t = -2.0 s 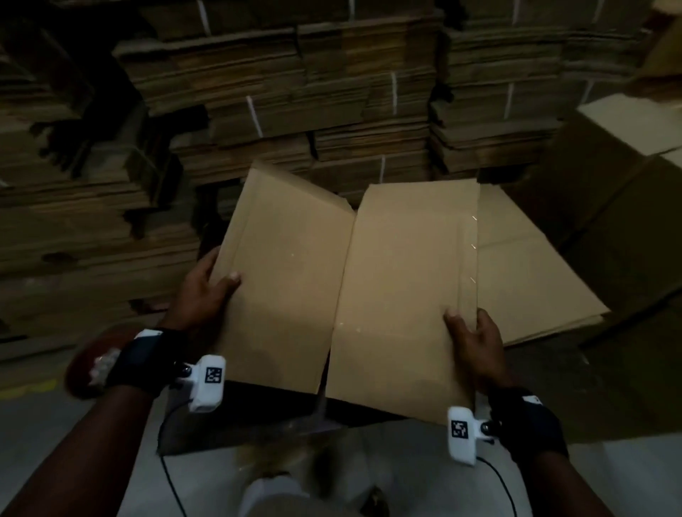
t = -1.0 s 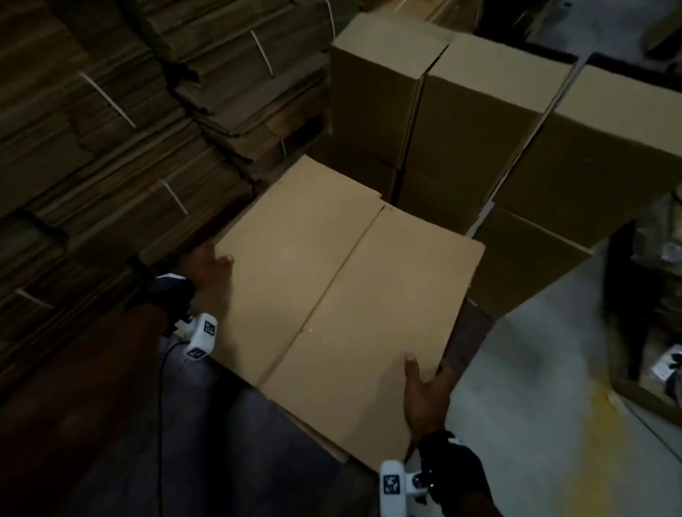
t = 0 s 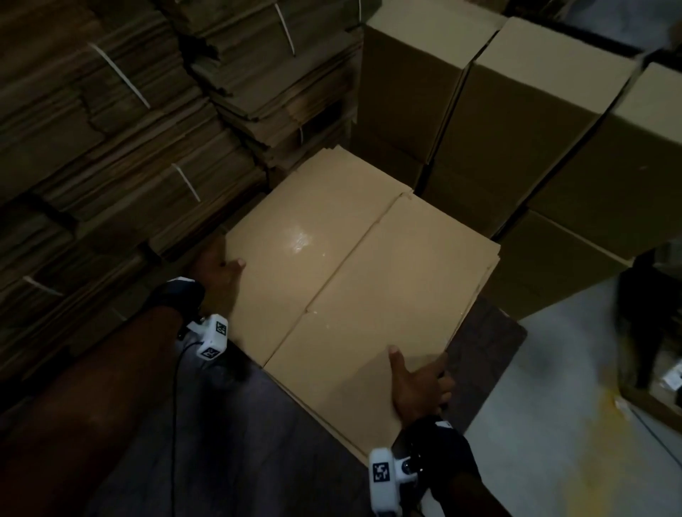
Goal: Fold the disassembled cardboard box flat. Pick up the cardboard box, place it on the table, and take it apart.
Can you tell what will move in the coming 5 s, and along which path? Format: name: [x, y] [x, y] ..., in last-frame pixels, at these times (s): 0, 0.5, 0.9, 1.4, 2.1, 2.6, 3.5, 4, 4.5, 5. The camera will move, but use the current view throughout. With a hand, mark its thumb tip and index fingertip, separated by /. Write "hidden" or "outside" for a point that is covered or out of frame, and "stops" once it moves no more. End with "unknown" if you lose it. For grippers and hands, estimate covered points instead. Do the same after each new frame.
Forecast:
flattened cardboard box: [350, 290] [352, 271] stops
brown cardboard box: [618, 176] [618, 176] [618, 176] [618, 176] [618, 176] [627, 151] outside outside outside outside
left hand: [243, 263]/[230, 237] [356, 324]/[349, 305] [595, 410]/[576, 398] outside outside outside outside outside outside unknown
right hand: [396, 346]/[450, 354] [462, 363]/[483, 352] [647, 400]/[648, 387] outside outside outside outside outside outside outside

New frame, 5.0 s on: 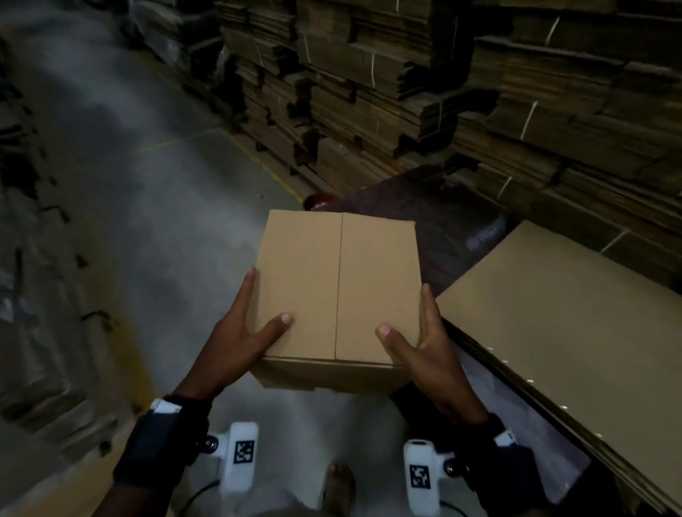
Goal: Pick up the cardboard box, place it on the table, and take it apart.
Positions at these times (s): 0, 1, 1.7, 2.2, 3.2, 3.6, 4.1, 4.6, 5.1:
brown cardboard box: [339, 298] [403, 189] [416, 178] [415, 169] [415, 179] [418, 174] [411, 169] [410, 157] [424, 174]
left hand: [288, 310]/[248, 264] [363, 148]/[364, 133] [375, 147]/[386, 124] [358, 111]/[349, 113] [386, 116]/[387, 118] [398, 139]/[411, 153] [399, 106]/[411, 120] [384, 82]/[376, 91] [368, 152]/[387, 137]
right hand: [383, 331]/[423, 286] [404, 174]/[444, 174] [395, 160]/[454, 160] [450, 178]/[486, 194] [424, 172]/[435, 170] [394, 162]/[401, 165] [394, 141]/[401, 144] [435, 115]/[432, 115] [399, 181]/[442, 163]

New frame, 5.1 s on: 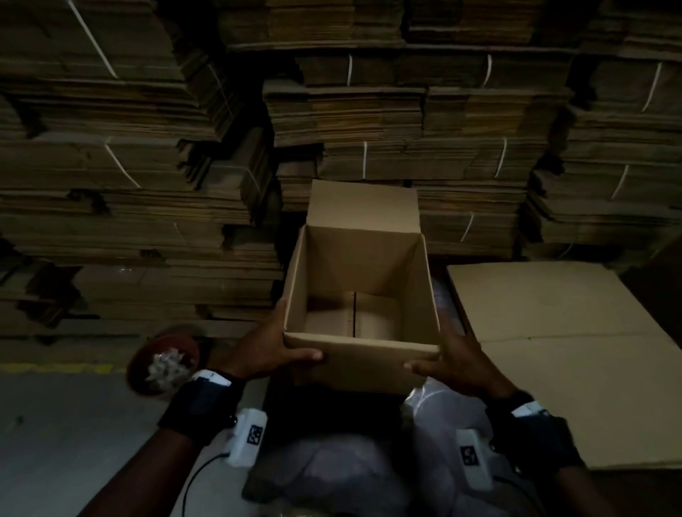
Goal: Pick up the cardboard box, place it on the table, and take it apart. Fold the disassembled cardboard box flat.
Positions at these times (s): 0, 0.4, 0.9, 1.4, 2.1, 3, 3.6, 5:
brown cardboard box: [362, 298] [370, 290] [363, 287] [346, 290] [380, 300] [388, 295] [385, 314] [372, 341]
strip of clear packing tape: hidden hidden hidden hidden [339, 357] [381, 287] [392, 256] [375, 303]
left hand: [322, 357]/[302, 296] [339, 339]/[294, 294] [288, 370]/[249, 356] [330, 324]/[311, 292] [324, 318]/[297, 294] [303, 271]/[297, 254] [307, 251]/[305, 220] [371, 326]/[363, 322]
right hand: [406, 369]/[425, 301] [414, 340]/[441, 288] [296, 323]/[301, 334] [355, 272]/[367, 292] [454, 284]/[463, 285] [458, 321]/[480, 297] [468, 271]/[470, 244] [428, 299]/[448, 277]

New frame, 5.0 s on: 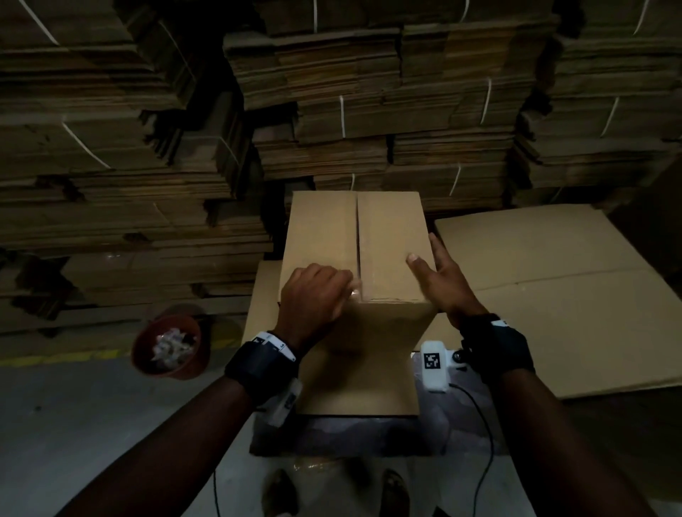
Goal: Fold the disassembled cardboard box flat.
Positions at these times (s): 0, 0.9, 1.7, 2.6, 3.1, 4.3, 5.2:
brown cardboard box: [357, 298] [358, 290] [356, 297] [354, 302] [355, 303] [373, 302] [378, 288]
strip of clear packing tape: [356, 261] [361, 215] [362, 200] [364, 188] hidden [289, 236] [88, 471]
left hand: [354, 284]/[346, 281] [367, 219]/[350, 224] [352, 200]/[341, 210] [365, 186]/[362, 180] [353, 150]/[346, 179] [311, 222]/[312, 238] [100, 461]/[104, 443]
right hand: [409, 252]/[430, 229] [412, 252]/[420, 228] [411, 252]/[424, 227] [412, 253]/[428, 227] [414, 252]/[432, 228] [403, 256]/[415, 247] [171, 427]/[171, 409]

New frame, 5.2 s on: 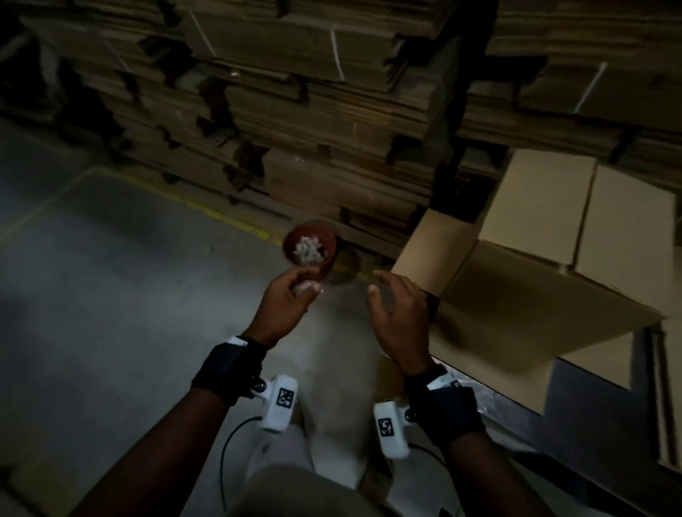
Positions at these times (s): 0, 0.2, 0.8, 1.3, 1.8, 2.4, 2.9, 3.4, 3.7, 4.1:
brown cardboard box: [554, 272] [554, 272] [554, 272] [554, 272] [554, 272] [554, 272] [554, 272] [554, 272] [504, 267] [510, 273]
strip of clear packing tape: [306, 288] [292, 258] [267, 203] hidden hidden hidden hidden hidden hidden hidden
left hand: [315, 285]/[318, 276] [279, 266]/[285, 260] [271, 202]/[274, 202] [292, 215]/[293, 208] [283, 174]/[282, 177] [298, 198]/[301, 196] [377, 284]/[386, 282] [528, 327]/[527, 317] [548, 272]/[534, 253] [536, 245]/[523, 220]
right hand: [373, 288]/[373, 276] [326, 265]/[326, 254] [301, 201]/[304, 197] [310, 202]/[312, 200] [304, 177]/[309, 178] [334, 199]/[346, 195] [459, 311]/[483, 307] [619, 345]/[648, 333] [598, 290]/[656, 273] [601, 266]/[647, 258]

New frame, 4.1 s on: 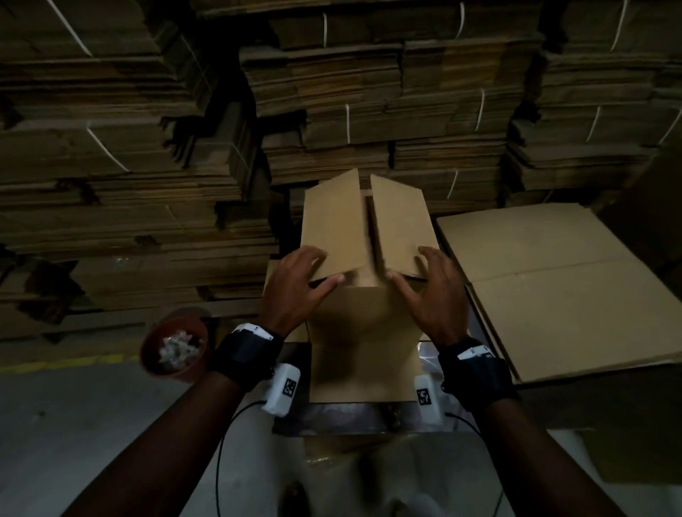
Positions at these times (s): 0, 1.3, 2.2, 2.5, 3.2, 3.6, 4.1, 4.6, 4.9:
brown cardboard box: [365, 282] [357, 280] [367, 275] [365, 277] [362, 274] [366, 274] [371, 268] [380, 258] [387, 255]
left hand: [341, 275]/[326, 255] [301, 242]/[270, 231] [371, 278]/[377, 267] [375, 268]/[376, 263] [300, 210]/[269, 226] [329, 311]/[282, 258] [353, 296]/[302, 258] [306, 322]/[244, 312] [339, 289]/[298, 275]
right hand: [391, 271]/[418, 249] [428, 263]/[443, 237] [413, 295]/[405, 282] [400, 253]/[396, 257] [412, 228]/[400, 228] [432, 299]/[455, 248] [428, 293]/[444, 242] [314, 287]/[327, 296] [342, 263]/[348, 276]

